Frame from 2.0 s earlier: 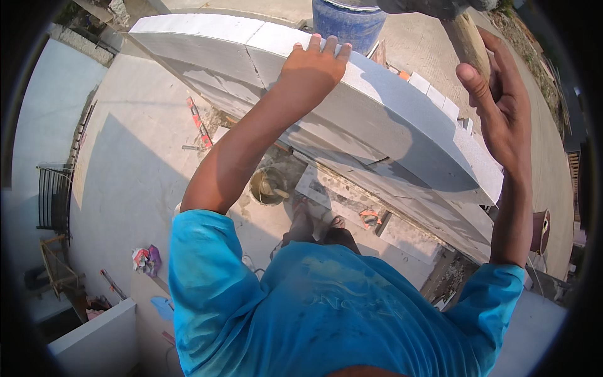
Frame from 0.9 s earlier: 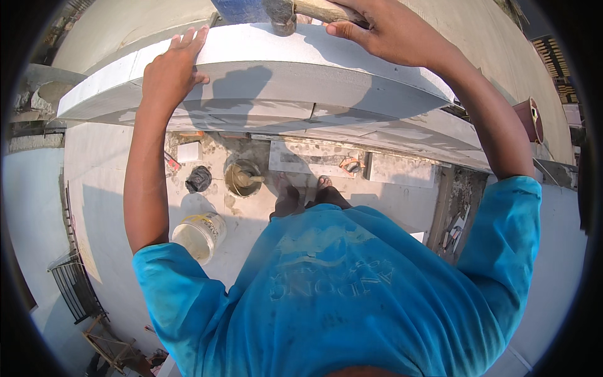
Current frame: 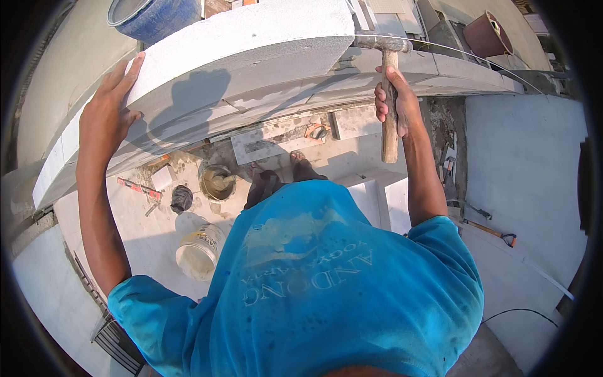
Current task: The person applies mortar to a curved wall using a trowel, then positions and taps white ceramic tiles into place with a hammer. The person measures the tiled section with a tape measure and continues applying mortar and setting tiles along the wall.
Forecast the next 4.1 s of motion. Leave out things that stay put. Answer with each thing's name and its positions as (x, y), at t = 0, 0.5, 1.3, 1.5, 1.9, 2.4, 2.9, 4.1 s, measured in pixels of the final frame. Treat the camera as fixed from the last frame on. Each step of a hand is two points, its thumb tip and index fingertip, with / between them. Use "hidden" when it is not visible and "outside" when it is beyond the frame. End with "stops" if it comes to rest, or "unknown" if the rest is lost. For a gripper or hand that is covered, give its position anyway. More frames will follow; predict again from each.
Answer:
wooden-handled hammer: (389, 83) (385, 87) (66, 103) (62, 111) (165, 134) (332, 180) (359, 248) (403, 212)
left hand: (128, 116)/(142, 56) (127, 110)/(142, 53) (156, 74)/(149, 52) (158, 79)/(149, 58) (155, 73)/(151, 40) (169, 150)/(162, 136) (251, 216)/(249, 210) (235, 199)/(230, 212)
right hand: (386, 66)/(372, 71) (382, 72)/(371, 76) (80, 85)/(74, 73) (77, 98)/(71, 85) (75, 74)/(82, 55) (335, 188)/(334, 165) (351, 255)/(358, 249) (335, 208)/(336, 202)

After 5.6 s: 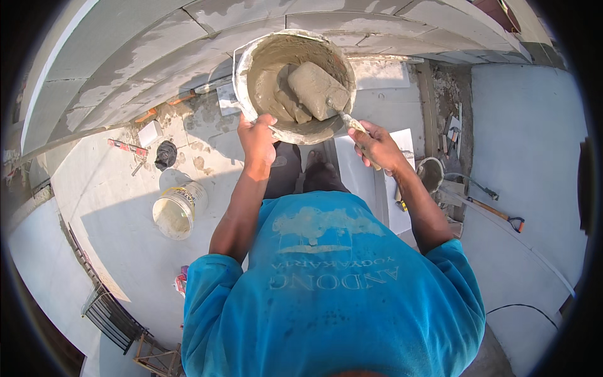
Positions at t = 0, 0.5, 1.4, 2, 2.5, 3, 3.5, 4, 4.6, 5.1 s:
dark mortar bucket with wire handle: (294, 87) (339, 54) (323, 87) (349, 101) (385, 84) (455, 55) (452, 57) (445, 71) (432, 79) (455, 63)
mortar trowel: (332, 106) (408, 13) outside outside outside (444, 48) (474, 18) outside outside (481, 16)
left hand: (273, 118)/(262, 104) (305, 76)/(299, 60) (329, 133)/(307, 144) (358, 144)/(333, 149) (385, 125)/(365, 126) (451, 86)/(435, 78) (451, 90)/(432, 86) (446, 106)/(428, 103) (434, 113)/(414, 111) (451, 96)/(432, 89)
right hand: (349, 130)/(347, 134) (440, 41)/(428, 50) outside outside (450, 2)/outside (462, 67)/(455, 54) (493, 36)/(483, 33) outside outside (497, 42)/(490, 28)

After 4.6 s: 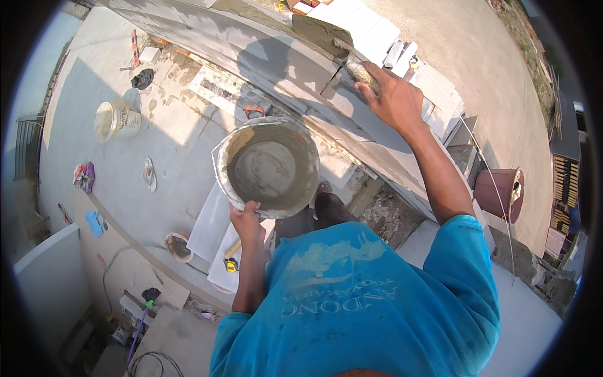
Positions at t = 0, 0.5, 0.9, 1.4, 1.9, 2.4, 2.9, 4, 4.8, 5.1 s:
dark mortar bucket with wire handle: (267, 168) (311, 171) (361, 185) (352, 193) (332, 198) (328, 187) (234, 122) (175, 177) (188, 179) (188, 172)
mortar trowel: (337, 47) (402, 132) (342, 164) (401, 103) (415, 113) (354, 151) (285, 129) (214, 19) (207, 41) (211, 36)
left hand: (256, 203)/(244, 187) (290, 203)/(277, 183) (337, 213)/(324, 191) (331, 219)/(319, 201) (314, 226)/(300, 210) (302, 213)/(291, 191) (221, 155)/(211, 143) (174, 205)/(171, 204) (184, 209)/(180, 207) (185, 205)/(181, 203)
right hand: (358, 86)/(365, 66) (427, 197)/(434, 176) (385, 212)/(383, 198) (437, 169)/(444, 152) (444, 180)/(450, 162) (388, 204)/(390, 183) (296, 154)/(285, 156) (162, 28)/(182, 22) (182, 35)/(165, 56) (196, 23)/(174, 41)

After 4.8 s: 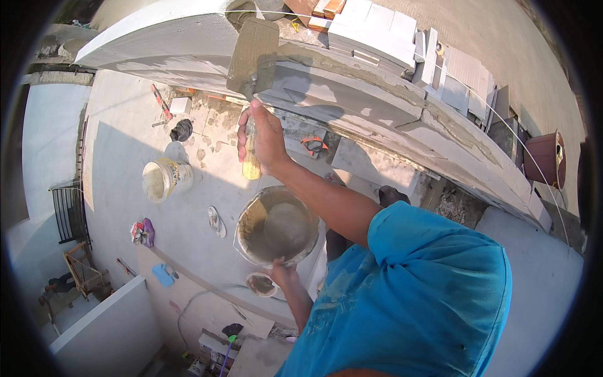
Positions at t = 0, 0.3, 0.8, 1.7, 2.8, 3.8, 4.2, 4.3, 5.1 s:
wooden-handled hammer: (343, 272) (343, 272) (343, 272) (343, 272) (329, 272) stops
dark mortar bucket with wire handle: (277, 227) (276, 221) (279, 209) (271, 185) (272, 174) stops
mortar trowel: (251, 80) (252, 74) (299, 211) (272, 169) stops
left hand: (280, 257)/(273, 253) (280, 253)/(272, 250) (284, 239)/(273, 234) (281, 186)/(281, 186) (326, 280)/(316, 297) (267, 279)/(274, 285) (274, 294)/(277, 294) (278, 295)/(280, 296) (292, 296)/(275, 287)
right hand: (256, 97)/(239, 122) (262, 78)/(241, 101) (287, 212)/(299, 203) (410, 200)/(412, 201) (342, 259)/(330, 256) (299, 203)/(310, 194) (315, 219)/(306, 195) (322, 222)/(309, 200) (332, 223)/(314, 225)

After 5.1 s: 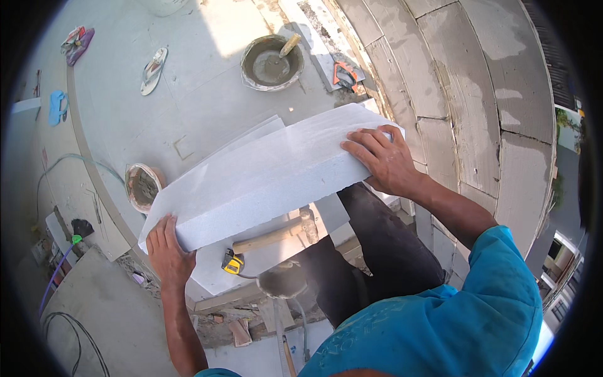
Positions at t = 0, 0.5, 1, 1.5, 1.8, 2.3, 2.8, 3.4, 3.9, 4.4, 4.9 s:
white rectangular block: (273, 176) (540, 248) hidden (550, 117) (529, 107) (507, 98) (498, 108) (493, 91) (509, 60) stops

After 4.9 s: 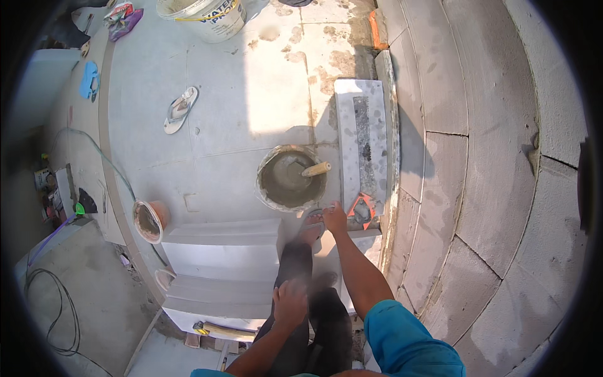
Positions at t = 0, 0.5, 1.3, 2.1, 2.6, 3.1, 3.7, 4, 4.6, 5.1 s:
wooden-handled hammer: (232, 331) (232, 331) outside hidden hidden outside outside outside hidden hidden
white rectangular block: (542, 254) (542, 254) (542, 254) (488, 282) (472, 289) (466, 281) (470, 264) (468, 266) (473, 278) (458, 280)
left hand: (305, 297)/(302, 286) (242, 297)/(227, 301) outside/(341, 372) unknown
right hand: (324, 209)/(331, 201) (364, 282)/(364, 277) outside/(379, 374) unknown

